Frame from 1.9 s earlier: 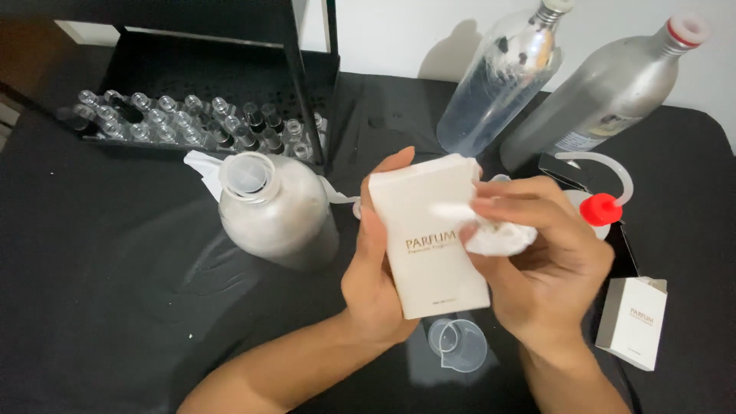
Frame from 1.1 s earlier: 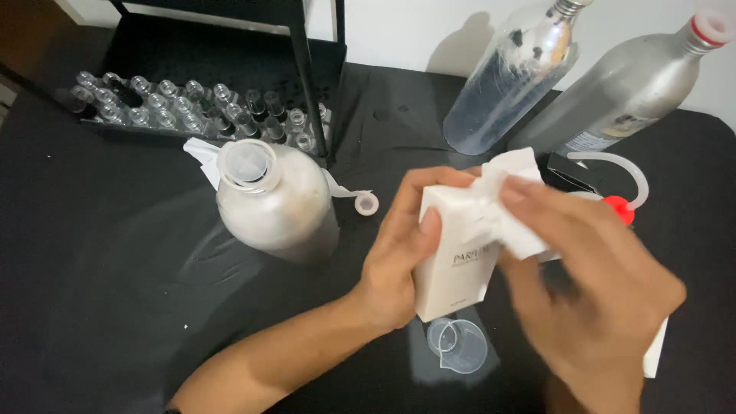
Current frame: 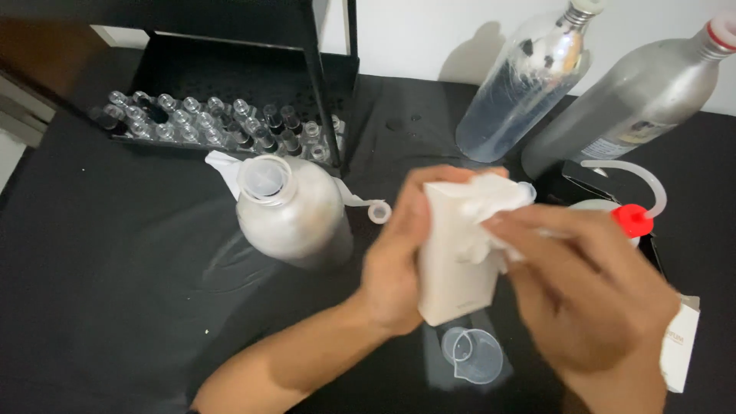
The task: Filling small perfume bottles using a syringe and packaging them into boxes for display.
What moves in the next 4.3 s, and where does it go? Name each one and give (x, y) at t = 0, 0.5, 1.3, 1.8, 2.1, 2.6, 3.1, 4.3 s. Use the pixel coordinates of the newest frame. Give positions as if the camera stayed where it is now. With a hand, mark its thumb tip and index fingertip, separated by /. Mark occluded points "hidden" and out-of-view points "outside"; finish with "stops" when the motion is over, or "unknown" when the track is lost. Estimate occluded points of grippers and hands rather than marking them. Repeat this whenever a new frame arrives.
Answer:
white PARFUM box: (460, 253) (450, 228) (456, 255) (461, 282) (437, 231) (453, 234) (462, 222) (454, 266)
small crumpled stained tissue: (489, 216) (432, 285) (461, 292) (477, 244) (447, 292) (511, 222) (483, 260) (494, 279)
plastic graduated cylinder: (524, 192) (524, 192) (524, 192) (524, 192) (524, 192) (524, 192) (524, 192) (490, 213)
left hand: (420, 202)/(465, 185) (415, 191)/(440, 143) (437, 189)/(461, 181) (450, 199)/(470, 205) (408, 166)/(428, 176) (435, 205)/(431, 179) (457, 210)/(430, 183) (432, 279)/(439, 260)
right hand: (526, 225)/(494, 222) (445, 302)/(418, 301) (485, 299)/(450, 299) (497, 265)/(473, 252) (470, 307)/(446, 301) (471, 239)/(487, 200) (489, 266)/(463, 247) (505, 218)/(506, 182)

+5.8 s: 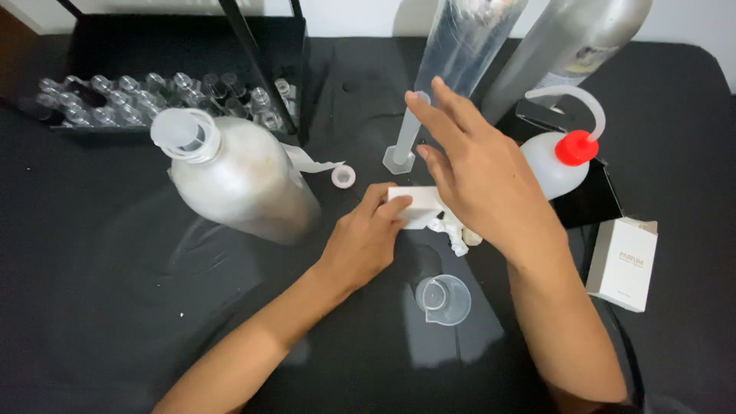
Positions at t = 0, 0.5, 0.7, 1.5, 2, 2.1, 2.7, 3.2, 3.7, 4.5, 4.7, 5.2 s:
white PARFUM box: (414, 207) (423, 205) (417, 203) (417, 205) (405, 220) (407, 220) (408, 220) (439, 213) (554, 267) (614, 243) (615, 242) (599, 244)
left hand: (396, 220)/(404, 201) (405, 221)/(406, 209) (401, 218)/(411, 201) (405, 218)/(398, 210) (403, 232)/(401, 204) (401, 231)/(403, 205) (399, 229)/(404, 221) (410, 228)/(408, 205) (417, 238)/(414, 208) (416, 234)/(415, 215) (415, 234)/(415, 217) (415, 234)/(414, 221)
right hand: (429, 149)/(412, 97) (428, 203)/(417, 163) (408, 224)/(403, 206) (418, 215)/(420, 215) (396, 234)/(407, 229) (396, 235)/(400, 224) (416, 230)/(421, 236) (449, 224)/(453, 211) (577, 296)/(598, 270) (625, 252)/(655, 258) (623, 248)/(657, 252) (611, 206)/(643, 178)

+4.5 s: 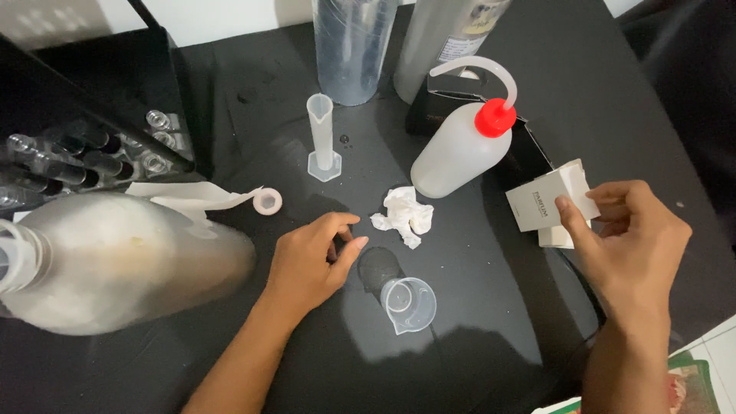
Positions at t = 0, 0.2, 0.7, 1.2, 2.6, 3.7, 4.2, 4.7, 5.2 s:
small crumpled stained tissue: (404, 215) (404, 215) (404, 215) (404, 215) (404, 215) (404, 215) (404, 215) (387, 207) (368, 221)
right hand: (564, 202)/(591, 201) (561, 200)/(591, 196) (541, 161)/(563, 127) (548, 152)/(570, 121) (538, 163)/(585, 120) (547, 197)/(582, 163) (534, 232)/(545, 219) (410, 233)/(388, 218) (368, 224)/(357, 207)

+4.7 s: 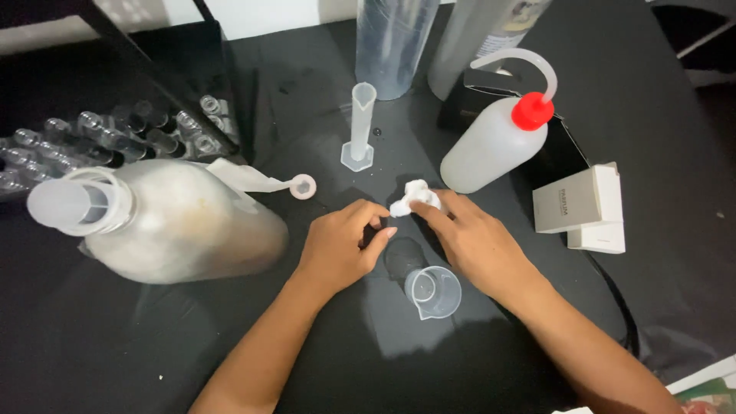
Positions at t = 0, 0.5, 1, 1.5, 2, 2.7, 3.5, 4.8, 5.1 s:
small crumpled stained tissue: (415, 199) (396, 212) (388, 222) (382, 213) (365, 203) (369, 224) (373, 249) (395, 236) (398, 237)
small clear plastic beaker: (434, 291) (434, 291) (434, 291) (434, 291) (413, 243) (319, 160) (314, 160) (304, 145) (304, 145)
left hand: (387, 230)/(386, 215) (386, 236)/(381, 219) (389, 227)/(384, 213) (356, 223)/(368, 216) (367, 213)/(356, 189) (379, 237)/(360, 256) (369, 236)/(360, 254) (383, 249)/(380, 235) (386, 248)/(385, 232)
right hand: (436, 225)/(416, 209) (397, 213)/(387, 196) (391, 222)/(379, 201) (444, 353)/(393, 278) (408, 272)/(394, 225) (324, 181)/(298, 131) (322, 187)/(297, 130) (353, 87)/(375, 64) (313, 106)/(328, 94)

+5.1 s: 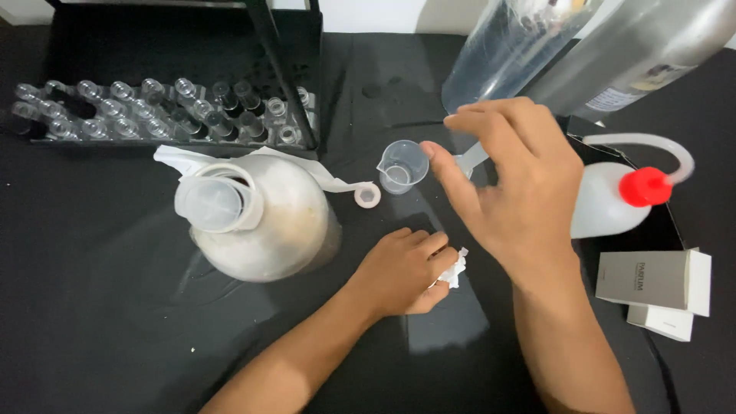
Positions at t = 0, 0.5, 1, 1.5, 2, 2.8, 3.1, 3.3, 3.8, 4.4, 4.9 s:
small crumpled stained tissue: (453, 269) (443, 278) (440, 273) (437, 281) (395, 266) (484, 344) (484, 355) (433, 372) stops
small clear plastic beaker: (403, 167) (408, 159) (419, 163) stops
large white tissue sheet: (305, 170) (305, 170) (305, 170) (305, 170) (305, 170) (305, 170) (305, 170) (181, 209) outside outside (471, 271)
left hand: (439, 278)/(443, 263) (442, 270)/(433, 268) (437, 270)/(440, 251) (433, 281)/(437, 256) (481, 363)/(484, 341) outside (247, 263)/(192, 192) (245, 231)/(234, 192) outside outside/(366, 394) (299, 351)/(266, 344)
right hand: (431, 134)/(454, 127) (404, 182)/(413, 128) (406, 211)/(441, 137) (458, 283)/(445, 247) (423, 254)/(415, 234) (499, 340)/(490, 331) (504, 356)/(506, 312) (464, 369)/(479, 313) (457, 381)/(473, 323) outside (491, 271)/(483, 254)

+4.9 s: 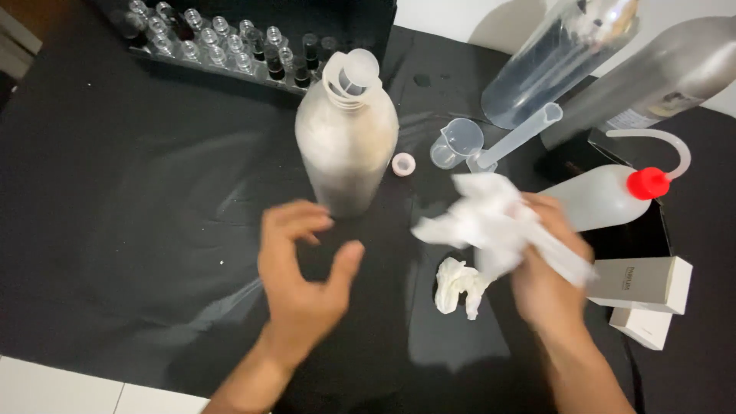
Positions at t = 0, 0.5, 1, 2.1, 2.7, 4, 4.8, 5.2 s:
large white tissue sheet: (495, 224) (389, 198) (385, 212) (400, 237) (432, 62) (429, 69) (438, 67) (406, 111)
left hand: (352, 242)/(330, 227) (369, 206)/(315, 155) (355, 206)/(313, 153) (353, 205)/(314, 146) (354, 206)/(307, 143) (355, 207)/(311, 151) (358, 209)/(310, 148) (355, 209)/(309, 143)
right hand: (512, 224)/(507, 212) (392, 190)/(378, 168) (398, 192)/(378, 191) (428, 252)/(393, 245) (451, 64)/(429, 48) (425, 62)/(426, 61) (455, 72)/(451, 58) (407, 109)/(398, 102)

